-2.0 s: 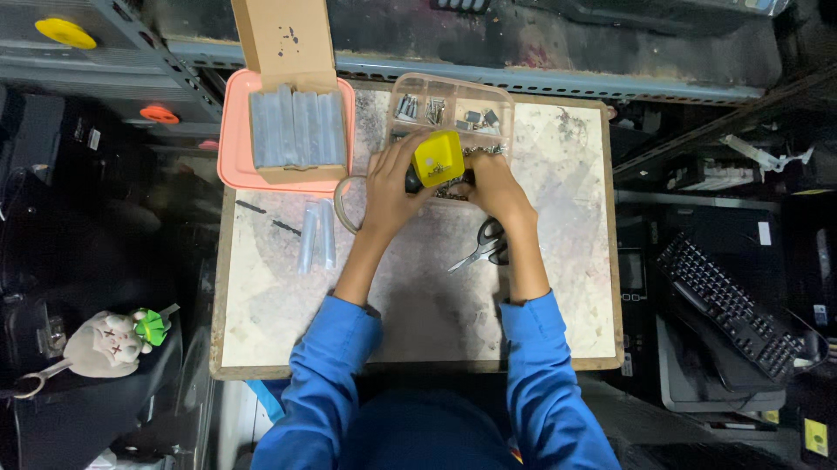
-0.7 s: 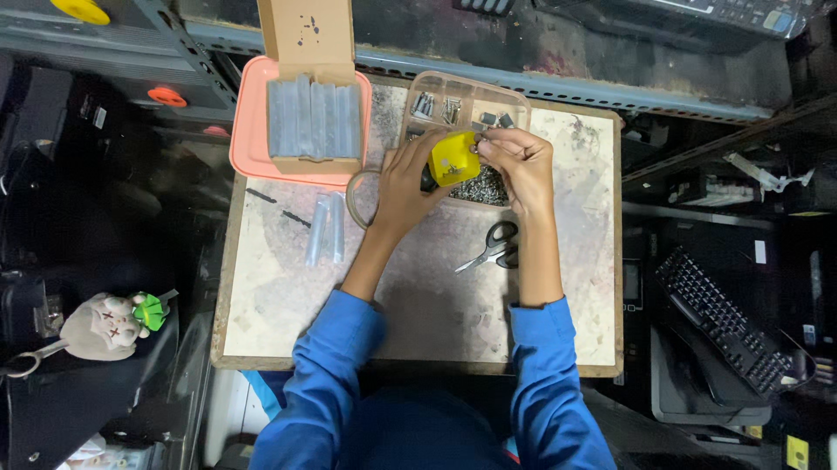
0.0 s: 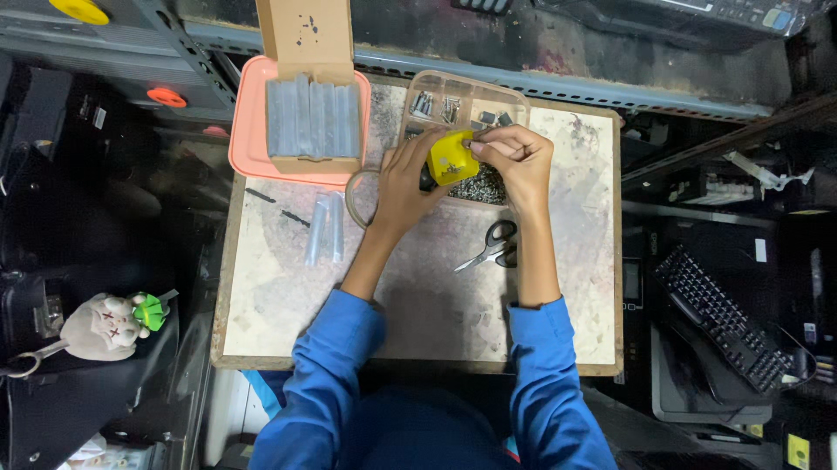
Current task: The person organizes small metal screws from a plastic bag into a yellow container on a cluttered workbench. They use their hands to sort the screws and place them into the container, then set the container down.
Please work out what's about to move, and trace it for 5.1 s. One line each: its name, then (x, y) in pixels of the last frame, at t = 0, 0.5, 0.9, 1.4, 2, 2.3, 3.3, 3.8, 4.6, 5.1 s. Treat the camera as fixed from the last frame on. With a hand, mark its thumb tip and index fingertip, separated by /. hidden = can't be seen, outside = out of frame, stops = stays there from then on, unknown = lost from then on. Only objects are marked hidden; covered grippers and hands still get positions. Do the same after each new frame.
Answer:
right hand: (473, 147)/(484, 135) (467, 150)/(479, 140) (466, 148)/(472, 135) (464, 156)/(465, 142) (461, 157)/(464, 143) (460, 157)/(461, 142) (453, 162)/(453, 150) (460, 153)/(450, 146) (449, 160)/(444, 147) (447, 159)/(452, 150)

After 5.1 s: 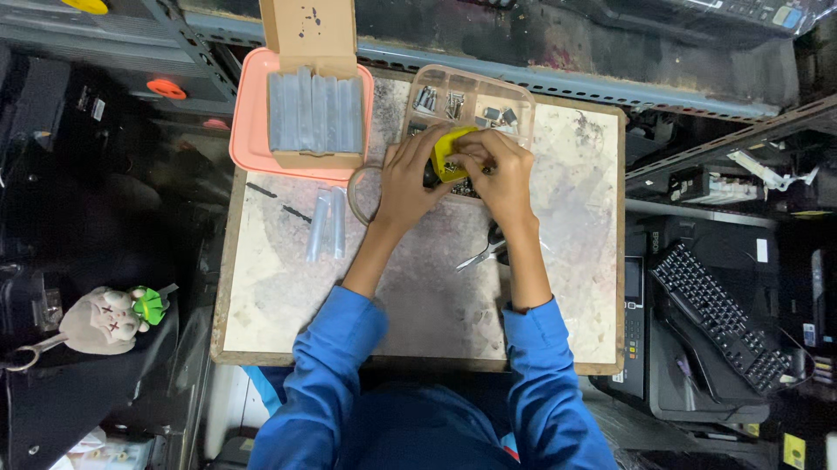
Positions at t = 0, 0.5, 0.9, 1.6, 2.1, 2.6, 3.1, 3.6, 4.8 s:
right hand: (450, 155)/(456, 146) (466, 150)/(468, 141) (479, 174)/(472, 162) (488, 178)/(482, 174) (480, 148)/(487, 133) (469, 152)/(472, 135) (474, 149)/(467, 140) (473, 147)/(465, 139) (457, 149)/(454, 139)

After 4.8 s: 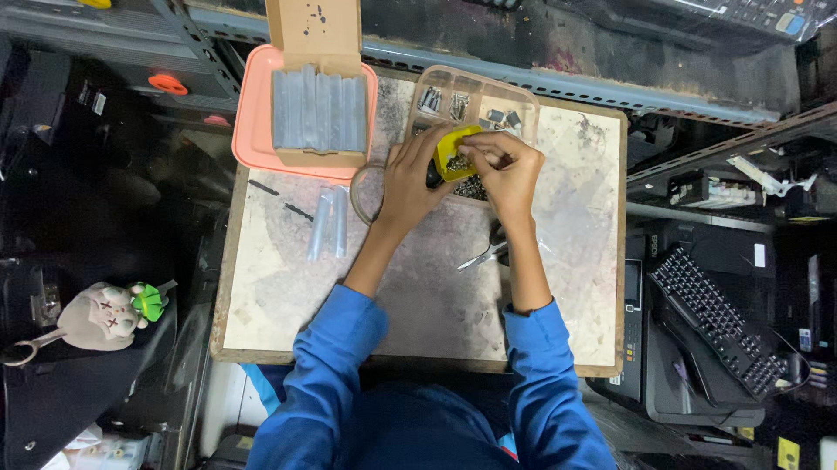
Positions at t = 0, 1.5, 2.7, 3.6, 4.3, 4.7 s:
right hand: (461, 149)/(459, 140) (454, 152)/(455, 149) (454, 156)/(451, 151) (460, 152)/(451, 147) (456, 154)/(483, 157) (459, 143)/(468, 146)

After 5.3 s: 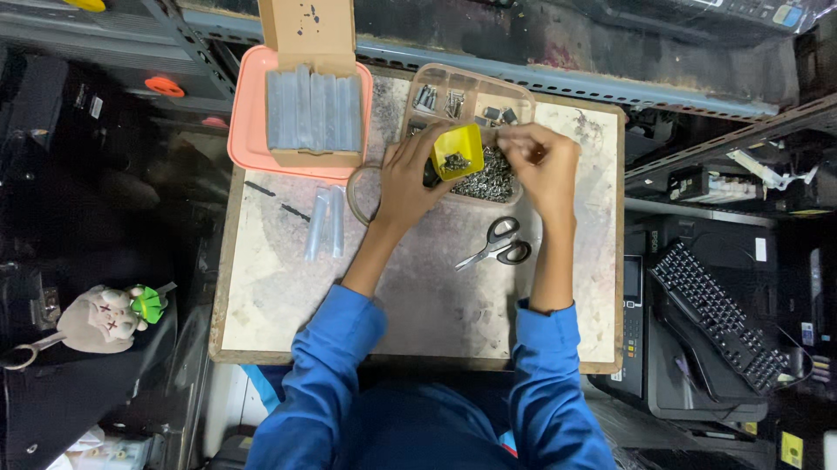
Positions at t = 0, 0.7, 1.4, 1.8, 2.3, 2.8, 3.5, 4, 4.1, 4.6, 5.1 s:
right hand: (500, 143)/(495, 133) (473, 189)/(466, 170) (494, 137)/(497, 127) (480, 139)/(485, 130) (474, 140)/(478, 131) (459, 151)/(462, 142) (468, 140)/(467, 133) (451, 145)/(449, 140) (452, 143)/(451, 139) (465, 141)/(463, 136) (459, 147)/(459, 142)

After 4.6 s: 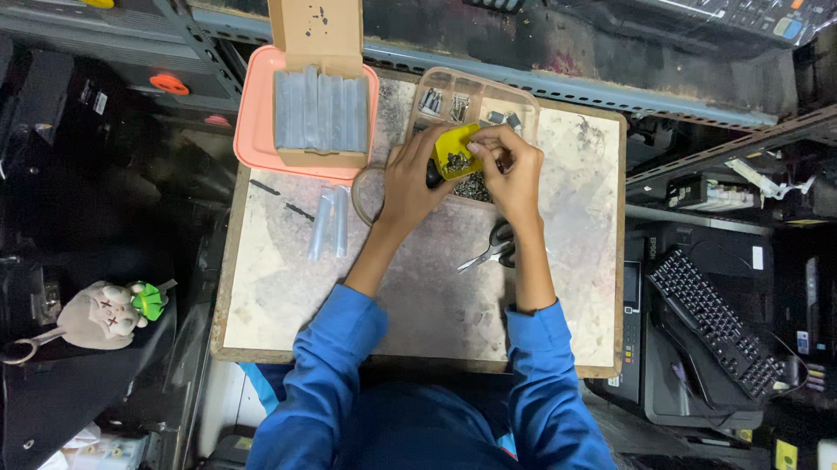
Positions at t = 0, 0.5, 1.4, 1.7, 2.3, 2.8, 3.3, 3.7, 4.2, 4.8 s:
small yellow container: (456, 151) (457, 151) (456, 152) (458, 151) (458, 151) (458, 151) (459, 151) (464, 154) (456, 160) (464, 247)
bunch of small metal screws: (456, 161) (456, 162) (456, 162) (458, 161) (458, 162) (458, 161) (457, 161) (464, 166) (460, 176) (455, 245)
left hand: (468, 172)/(450, 127) (465, 173)/(450, 127) (465, 172)/(451, 127) (469, 174)/(450, 127) (467, 175)/(450, 126) (470, 175)/(451, 129) (473, 174)/(453, 124) (476, 178)/(455, 129) (465, 188)/(445, 132) (467, 275)/(461, 223)
right hand: (470, 144)/(469, 139) (465, 150)/(465, 145) (464, 152)/(470, 138) (471, 154)/(474, 150) (471, 153)/(469, 145) (469, 153)/(476, 145) (468, 158)/(472, 148) (566, 146)/(570, 137) (580, 168)/(605, 155) (611, 153)/(616, 154)

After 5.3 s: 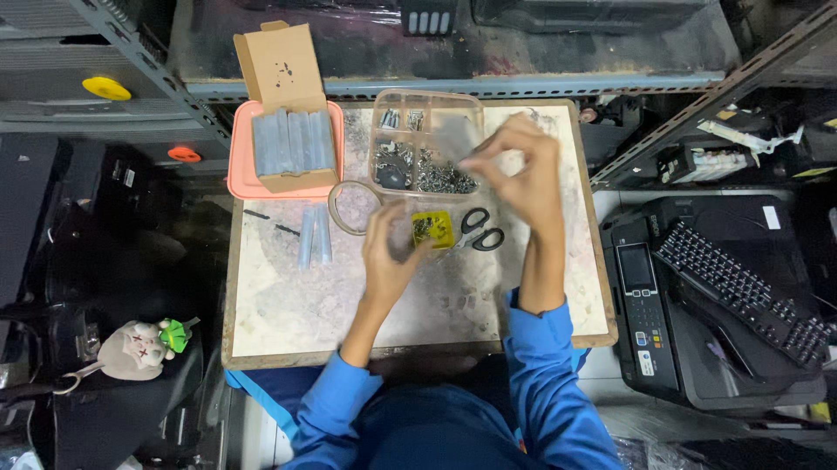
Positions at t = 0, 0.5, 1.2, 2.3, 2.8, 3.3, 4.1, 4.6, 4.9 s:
small yellow container: (433, 230) (433, 230) (433, 230) (444, 256) (434, 279) (425, 272) (412, 268) (387, 279) (419, 241)
clear plastic bag: (452, 146) (343, 235) (283, 289) (338, 339) stops
bunch of small metal screws: (424, 228) (424, 228) (424, 228) (440, 248) (429, 282) (424, 275) hidden hidden hidden
left hand: (434, 238)/(405, 203) (355, 256)/(346, 240) (276, 276)/(285, 269) (414, 274)/(420, 273) (419, 281)/(426, 276) (436, 299)/(417, 246) (434, 282)/(406, 239) (417, 281)/(387, 255) (433, 281)/(394, 223)
right hand: (457, 160)/(474, 162) (359, 262)/(381, 248) (436, 269)/(450, 221) (453, 280)/(454, 232) (444, 300)/(425, 252) (434, 290)/(415, 246) (418, 291)/(394, 253) (395, 296)/(368, 262) (415, 277)/(422, 208)

